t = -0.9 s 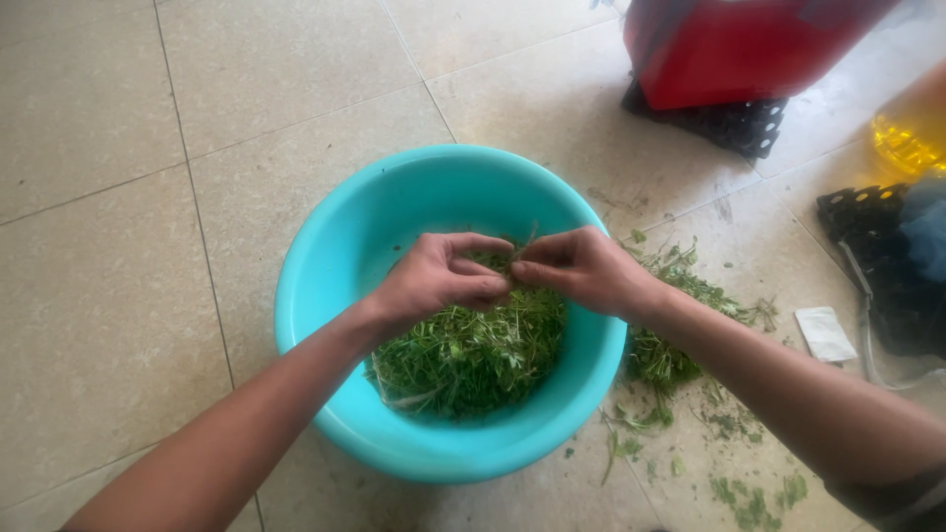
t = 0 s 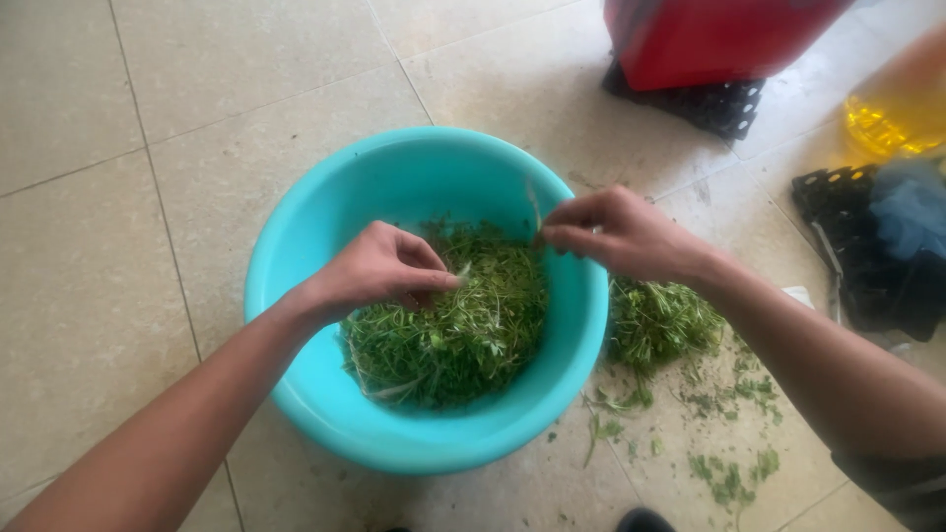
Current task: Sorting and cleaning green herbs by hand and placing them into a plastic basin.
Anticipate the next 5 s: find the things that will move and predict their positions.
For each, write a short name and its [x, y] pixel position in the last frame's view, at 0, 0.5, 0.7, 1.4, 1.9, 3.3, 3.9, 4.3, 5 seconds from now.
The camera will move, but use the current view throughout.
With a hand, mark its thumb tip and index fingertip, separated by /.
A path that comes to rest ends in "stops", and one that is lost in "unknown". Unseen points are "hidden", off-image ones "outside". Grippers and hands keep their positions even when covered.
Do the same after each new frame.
green herb sprig with thin root: hidden hidden [657, 285] [703, 259] [538, 256] [485, 246] [503, 263] [487, 270] [486, 247]
left hand: [456, 283]/[450, 276] [462, 273]/[460, 273] [469, 275]/[468, 276] [485, 282]/[484, 293] [547, 302]/[544, 278] [475, 280]/[481, 262] [482, 281]/[491, 269] [467, 287]/[479, 280] [488, 281]/[484, 267]
right hand: [547, 232]/[541, 244] [638, 289]/[642, 287] [648, 293]/[650, 287] [697, 249]/[674, 210] [552, 259]/[535, 226] [514, 242]/[504, 241] [520, 246]/[517, 272] [550, 214]/[551, 233] [486, 259]/[483, 252]

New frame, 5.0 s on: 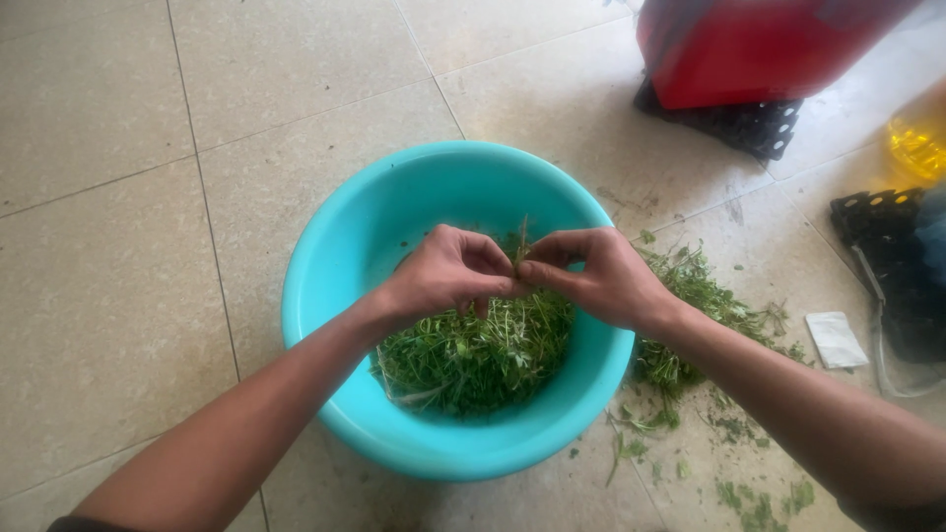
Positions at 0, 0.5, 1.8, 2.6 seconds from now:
left hand: [519, 292]/[515, 278] [523, 264]/[520, 255] [519, 245]/[512, 239] [511, 275]/[514, 268]
right hand: [519, 270]/[515, 264] [525, 280]/[523, 277] [519, 266]/[513, 264] [534, 252]/[547, 253]

